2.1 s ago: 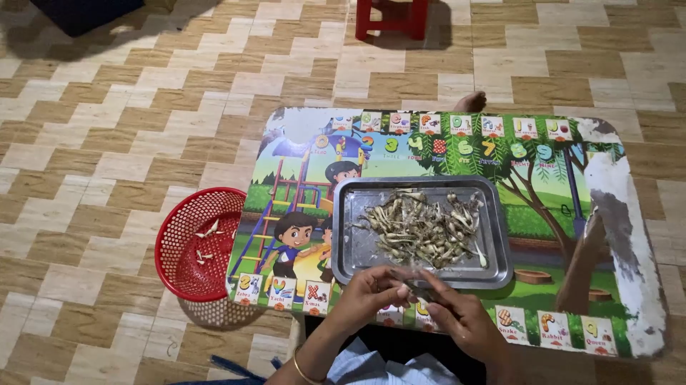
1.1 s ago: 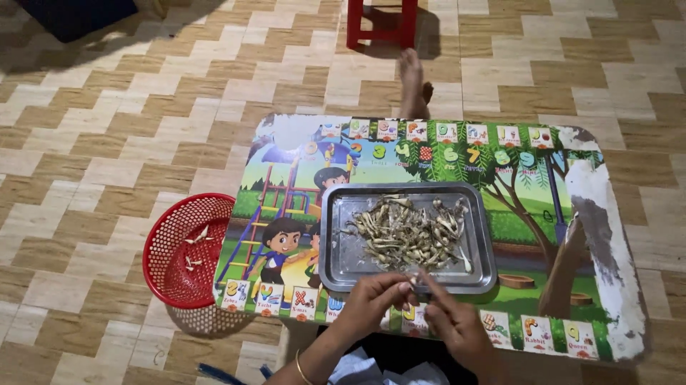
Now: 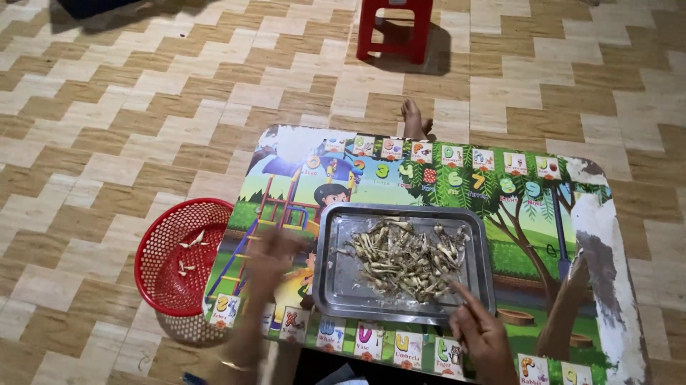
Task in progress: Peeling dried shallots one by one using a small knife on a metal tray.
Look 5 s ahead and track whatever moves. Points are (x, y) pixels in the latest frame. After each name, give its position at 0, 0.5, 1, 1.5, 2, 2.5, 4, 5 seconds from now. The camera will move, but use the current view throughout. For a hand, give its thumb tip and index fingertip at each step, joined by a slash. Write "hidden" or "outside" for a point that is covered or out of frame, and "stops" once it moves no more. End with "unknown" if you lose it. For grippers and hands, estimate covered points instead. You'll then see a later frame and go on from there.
small knife: (457, 293) (463, 287) (439, 286) (427, 278) (452, 259) (445, 264) (456, 285) (453, 295)
small pale shallot: hidden hidden hidden (401, 274) (400, 275) (397, 276) (410, 296) (408, 295)
left hand: (292, 256)/(291, 239) outside (332, 251)/(337, 237) (399, 278)/(404, 272) (395, 279)/(402, 275) (395, 282)/(402, 275) (409, 301)/(415, 295) (405, 300)/(409, 293)
right hand: (460, 310)/(454, 278) (470, 307)/(466, 276) (433, 297)/(431, 271) (430, 287)/(421, 259) (456, 278)/(457, 254) (448, 284)/(447, 259) (459, 304)/(455, 273) (456, 318)/(451, 281)

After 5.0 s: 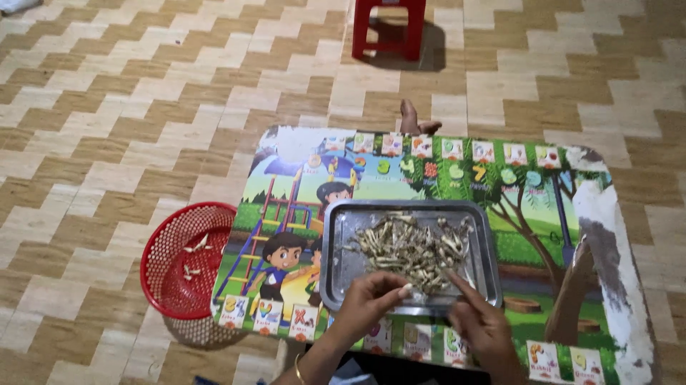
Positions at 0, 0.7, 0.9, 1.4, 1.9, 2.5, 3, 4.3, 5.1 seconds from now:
small knife: (452, 287) (433, 293) (440, 288) (429, 295) (429, 295) (425, 294) (437, 285) (397, 264) (440, 258)
small pale shallot: (408, 289) (409, 288) (410, 287) (415, 289) (415, 289) (411, 288) (412, 287) (389, 268) (383, 261)
left hand: (405, 294)/(409, 286) (405, 295)/(411, 284) (406, 293)/(410, 284) (408, 294)/(411, 289) (407, 295)/(411, 291) (406, 292)/(409, 288) (406, 292)/(412, 287) (395, 273)/(377, 229) (382, 268)/(388, 255)
right hand: (457, 309)/(450, 273) (440, 303)/(425, 278) (443, 305)/(435, 269) (432, 310)/(425, 281) (432, 313)/(425, 284) (428, 313)/(420, 280) (440, 299)/(433, 270) (415, 290)/(404, 258) (450, 280)/(448, 270)

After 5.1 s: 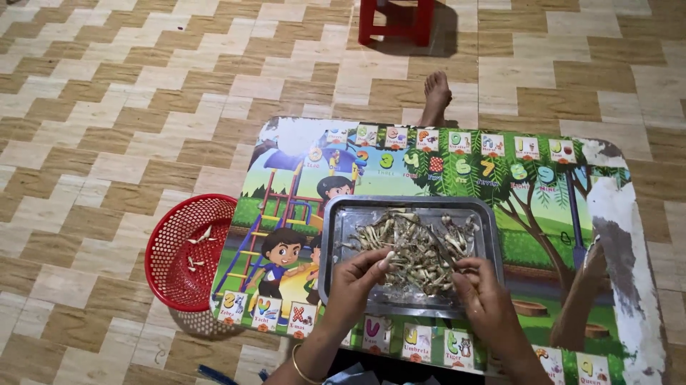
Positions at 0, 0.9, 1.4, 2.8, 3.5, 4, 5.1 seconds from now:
small knife: (448, 255) (443, 257) (414, 289) (426, 287) (433, 291) (439, 285) (427, 292)
small pale shallot: (388, 258) (397, 267) (404, 272) (407, 283) (404, 271) (403, 271) (409, 284)
left hand: (386, 265)/(393, 252) (393, 273)/(401, 266) (400, 279)/(409, 272) (405, 290)/(414, 282) (400, 280)/(408, 269) (400, 281)/(408, 268) (406, 295)/(416, 287)
right hand: (457, 278)/(456, 267) (450, 283)/(448, 263) (418, 303)/(414, 264) (430, 299)/(423, 261) (439, 302)/(429, 273) (438, 300)/(439, 260) (437, 299)/(421, 271)

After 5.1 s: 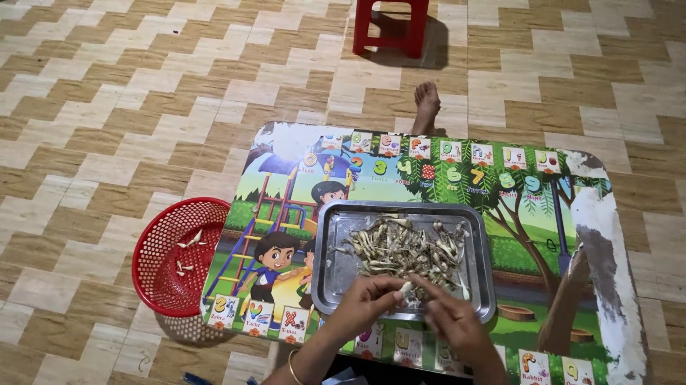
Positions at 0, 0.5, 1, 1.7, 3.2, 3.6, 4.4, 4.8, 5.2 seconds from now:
small knife: (422, 295) (439, 286) (439, 276) (427, 281) (416, 292) (414, 293) (425, 291) (422, 311) (452, 272)
small pale shallot: (405, 288) (403, 287) (403, 273) (400, 280) (399, 282) (399, 285) (413, 282) (411, 305) (429, 295)
left hand: (402, 298)/(412, 290) (400, 296)/(409, 290) (399, 284)/(408, 269) (396, 289)/(408, 280) (394, 286)/(404, 287) (397, 288)/(401, 291) (407, 284)/(413, 291) (407, 303)/(419, 307) (421, 295)/(430, 290)
right hand: (432, 302)/(416, 275) (448, 295)/(433, 270) (444, 290)/(433, 260) (435, 293)/(421, 266) (421, 306)/(407, 279) (424, 311)/(409, 285) (428, 307)/(415, 273) (440, 323)/(417, 301) (454, 289)/(448, 279)

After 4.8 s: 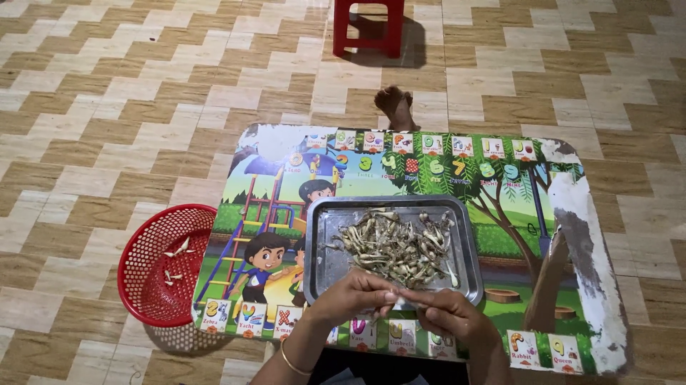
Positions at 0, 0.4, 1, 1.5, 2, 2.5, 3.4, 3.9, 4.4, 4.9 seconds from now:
small knife: (409, 303) (436, 264) (443, 270) (432, 277) (410, 297) (419, 288) (405, 290) (406, 290) (431, 259) (402, 271)
small pale shallot: (398, 297) (415, 287) (379, 240) (390, 268) (402, 295) (401, 294) (389, 287) (396, 294) (397, 292) (390, 260)
left hand: (394, 296)/(405, 299) (407, 287)/(415, 282) (377, 245)/(383, 237) (373, 128)/(361, 77) (399, 300)/(411, 299) (397, 302)/(404, 290) (389, 292)/(392, 282) (395, 299)/(398, 292) (394, 290)/(399, 286) (389, 271)/(385, 231)
right hand: (426, 313)/(404, 294) (439, 280)/(433, 271) (441, 277)/(441, 254) (434, 282)/(422, 281) (416, 310)/(404, 283) (422, 302)/(417, 266) (411, 306)/(403, 273) (424, 308)/(407, 290) (436, 276)/(433, 250) (406, 289)/(399, 251)

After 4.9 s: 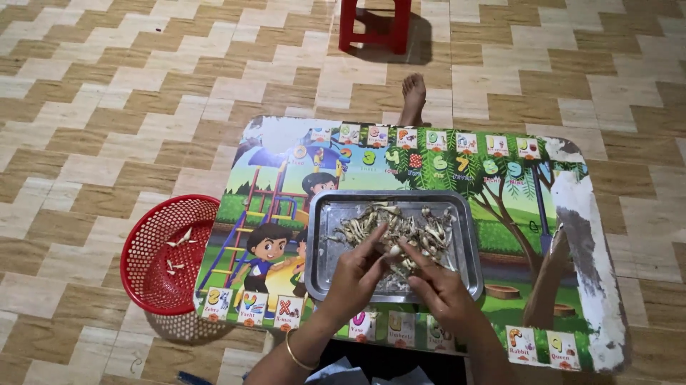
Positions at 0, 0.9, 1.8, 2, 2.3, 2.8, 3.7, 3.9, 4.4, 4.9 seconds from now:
small knife: (405, 263) (385, 265) (423, 262) (407, 267) (409, 267) (394, 265) (394, 283) (392, 287) (399, 292) (437, 231)
small pale shallot: (393, 251) (383, 256) (385, 252) (389, 257) (390, 258) (383, 259) (382, 278) (382, 284) (388, 284) (382, 262)
left hand: (392, 262)/(389, 223) (383, 265)/(381, 252) (383, 264)/(385, 248) (385, 266)/(394, 255) (389, 269)/(396, 252) (382, 268)/(389, 257) (381, 282)/(394, 280) (380, 287)/(393, 282) (385, 288)/(397, 287) (379, 268)/(391, 264)
right hand: (409, 281)/(402, 243) (398, 296)/(394, 256) (419, 275)/(420, 241) (407, 288)/(403, 247) (417, 277)/(402, 250) (399, 285)/(394, 253) (397, 302)/(388, 266) (404, 307)/(387, 275) (410, 309)/(393, 278) (438, 253)/(439, 226)

